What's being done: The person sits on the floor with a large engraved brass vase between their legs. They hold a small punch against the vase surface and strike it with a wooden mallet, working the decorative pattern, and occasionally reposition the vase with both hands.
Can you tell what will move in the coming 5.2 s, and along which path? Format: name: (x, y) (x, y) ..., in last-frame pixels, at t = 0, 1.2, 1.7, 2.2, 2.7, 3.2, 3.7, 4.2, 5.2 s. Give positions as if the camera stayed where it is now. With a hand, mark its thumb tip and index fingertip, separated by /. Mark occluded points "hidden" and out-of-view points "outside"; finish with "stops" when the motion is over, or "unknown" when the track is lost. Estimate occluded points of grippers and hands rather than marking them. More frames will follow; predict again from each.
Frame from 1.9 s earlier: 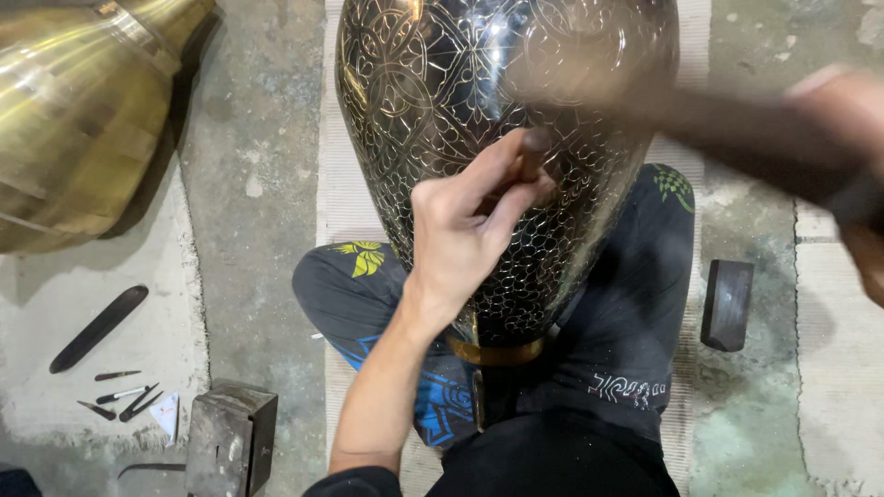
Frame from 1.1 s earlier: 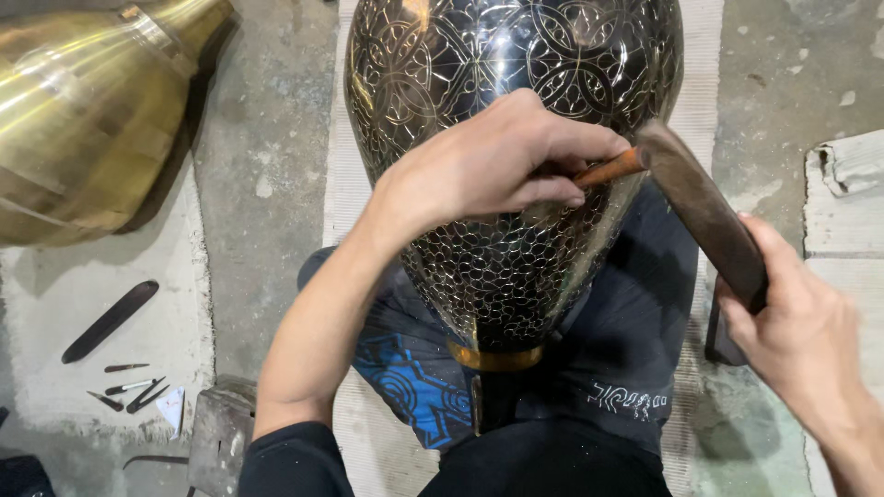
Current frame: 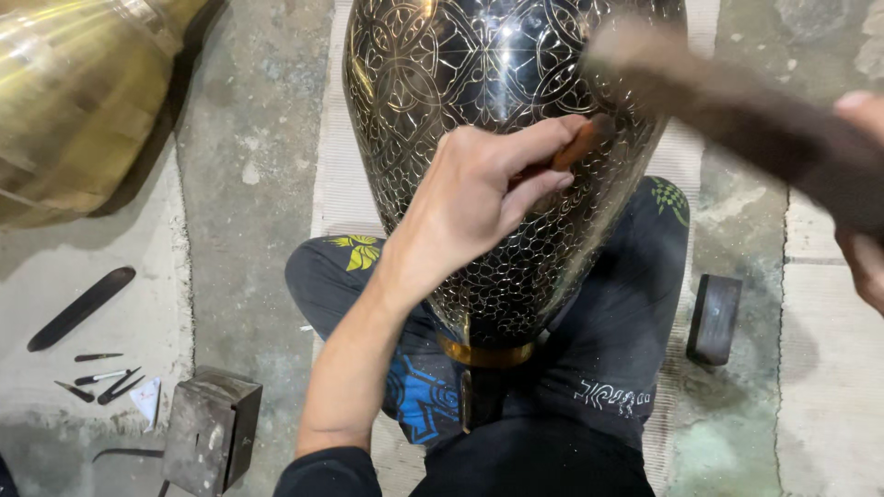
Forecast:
small orange-handled punch: (577, 148) (494, 181) (523, 154) (555, 126) (585, 139) (559, 138) (496, 162) hidden hidden
flat wooden mallet: (760, 127) (718, 71) (674, 155) (751, 125) (846, 113) (763, 112) (693, 97) (611, 150) (685, 136)
left hand: (571, 176)/(580, 129) (524, 178)/(494, 162) (521, 186)/(498, 179) (565, 149)/(569, 95) (572, 179)/(604, 118) (558, 164)/(571, 109) (521, 165)/(501, 143) (508, 191)/(479, 188) (519, 175)/(498, 159)
right hand: (823, 205)/(809, 184) (800, 114)/(769, 71) (779, 61)/(740, 11) (820, 167)/(792, 107) (844, 232)/(841, 195) (839, 176)/(833, 128) (787, 77)/(761, 15) (772, 66)/outside (776, 88)/(746, 4)

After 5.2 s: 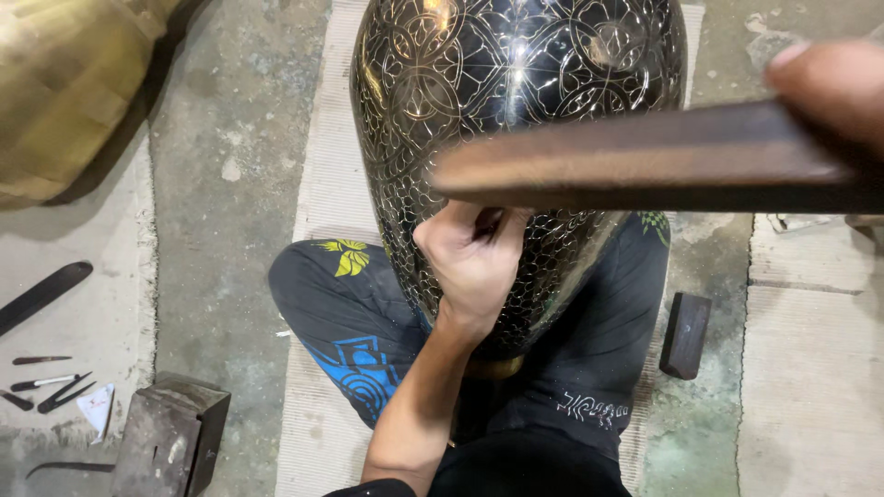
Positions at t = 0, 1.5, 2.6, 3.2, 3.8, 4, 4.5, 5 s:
small orange-handled punch: hidden (585, 173) (579, 175) (446, 153) (624, 180) (666, 173) (662, 200) (658, 198)
flat wooden mallet: (677, 163) (735, 217) (729, 212) (623, 344) (639, 317) (630, 312) (623, 305) (695, 290)
left hand: (526, 190)/(508, 173) (577, 201)/(613, 143) (571, 207)/(598, 162) (480, 183)/(463, 136) (614, 206)/(642, 155) (647, 199)/(696, 150) (627, 219)/(669, 189) (628, 207)/(678, 184)
right hand: (761, 125)/(739, 47) (771, 271)/(792, 232) (774, 266)/(798, 220) (595, 355)/(636, 318) (594, 354)/(601, 341) (591, 342)/(605, 328) (605, 332)/(628, 311) (665, 312)/(691, 292)

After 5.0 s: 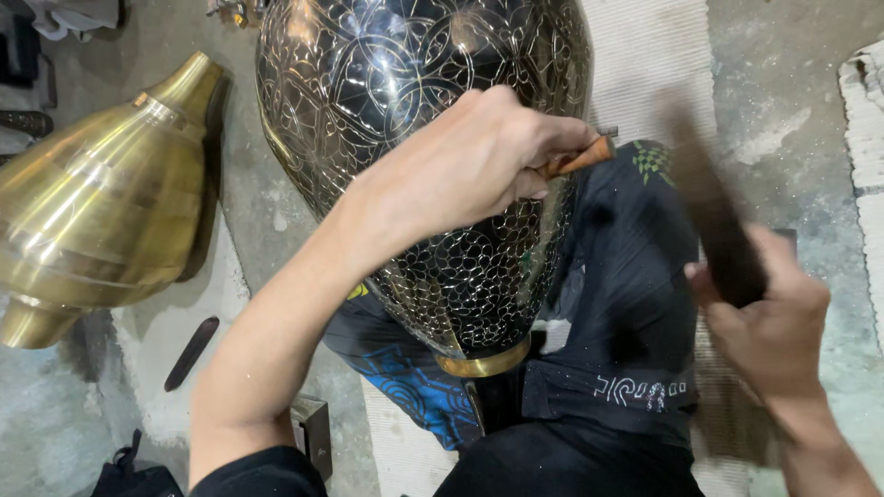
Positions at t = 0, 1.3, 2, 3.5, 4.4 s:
small orange-handled punch: (576, 160) (540, 146) (580, 207) (495, 171) (552, 169)
flat wooden mallet: (722, 235) (720, 179) (653, 305) (679, 135) (763, 199)
left hand: (547, 179)/(592, 139) (535, 180)/(545, 109) (544, 207)/(596, 190) (508, 195)/(491, 154) (543, 197)/(566, 140)
right hand: (689, 269)/(718, 238) (728, 242)/(738, 192) (639, 338)/(660, 317) (786, 206)/(754, 155) (736, 262)/(749, 212)

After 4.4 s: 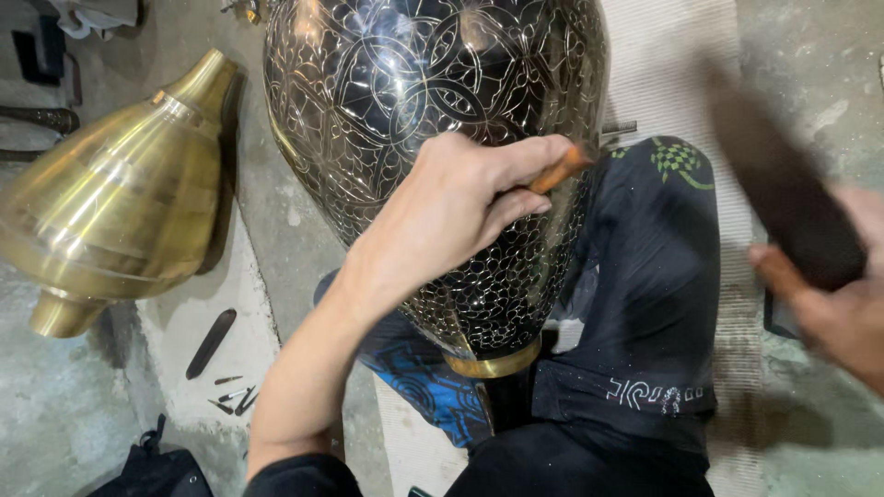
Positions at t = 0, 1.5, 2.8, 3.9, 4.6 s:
small orange-handled punch: (557, 173) (540, 188) (527, 198) (569, 216) (532, 203)
flat wooden mallet: (790, 200) (711, 217) (700, 200) (672, 296) (694, 237)
left hand: (547, 201)/(571, 142) (537, 212)/(554, 159) (536, 215)/(541, 162) (549, 236)/(585, 207) (535, 228)/(538, 177)
right hand: (758, 266)/(774, 214) (751, 263)/(779, 208) (768, 258)/(757, 209) (664, 345)/(683, 300) (746, 289)/(742, 236)

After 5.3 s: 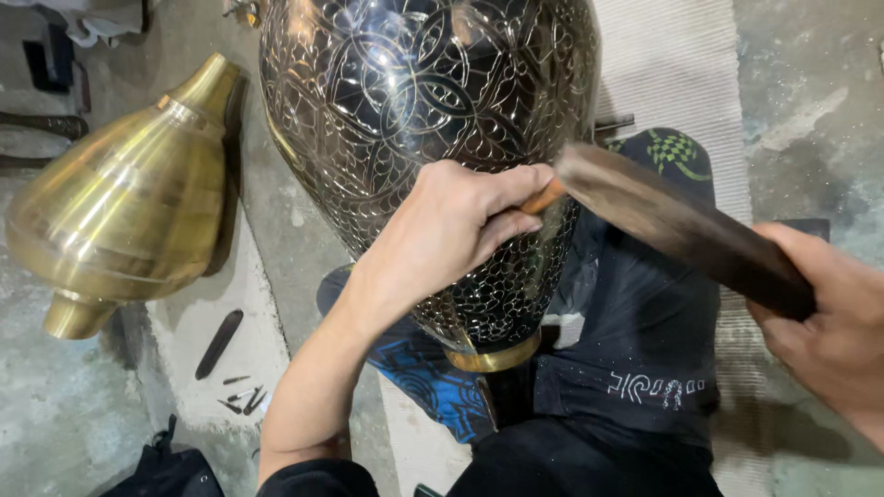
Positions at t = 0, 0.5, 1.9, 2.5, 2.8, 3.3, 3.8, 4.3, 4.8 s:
small orange-handled punch: (543, 197) (568, 218) hidden (499, 219) (503, 215) (556, 205) (576, 233) (540, 195) (554, 202)
flat wooden mallet: (698, 237) (757, 283) (651, 222) (660, 189) (704, 184) (753, 258) (699, 302) (661, 276) (695, 265)
left hand: (541, 222)/(554, 173) (547, 226)/(589, 200) (492, 242)/(479, 240) (511, 231)/(495, 211) (519, 226)/(507, 200) (549, 236)/(560, 195) (548, 245)/(578, 228) (531, 215)/(562, 167) (533, 219)/(576, 176)
right hand: (744, 289)/(752, 240) (693, 321)/(723, 283) (769, 237)/(744, 167) (771, 229)/(737, 160) (757, 261)/(741, 192) (760, 293)/(775, 258) (690, 349)/(713, 312) (664, 323)/(686, 278) (700, 310)/(739, 272)

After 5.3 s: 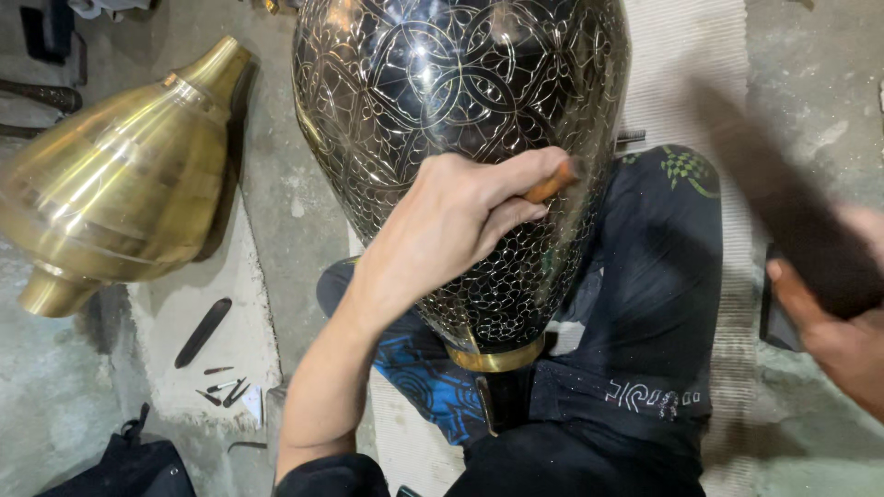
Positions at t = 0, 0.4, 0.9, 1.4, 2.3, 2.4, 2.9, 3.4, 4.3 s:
engraved black brass vase: (463, 146) (463, 146) (463, 146) (463, 146) (463, 146) (463, 146) (463, 146) (458, 144) (480, 140)
small orange-handled punch: (548, 185) (489, 203) (472, 213) (483, 195) (496, 192) (386, 191) (317, 226) (321, 236) (342, 215)
flat wooden mallet: (801, 221) (683, 184) (657, 133) (668, 146) (725, 217) (762, 201) (627, 368) stops
left hand: (550, 206)/(565, 155) (511, 205)/(497, 200) (496, 210)/(466, 199) (501, 206)/(488, 202) (503, 203)/(486, 170) (416, 188)/(392, 177) (332, 222)/(308, 211) (326, 238)/(315, 223) (336, 209)/(339, 205)
right hand: (772, 273)/(785, 242) (814, 205)/(798, 168) (791, 187)/(787, 135) (815, 174)/(820, 134) (804, 268)/(791, 224) (778, 277)/(796, 236) (631, 338)/(658, 308) outside (641, 152)/(650, 117)

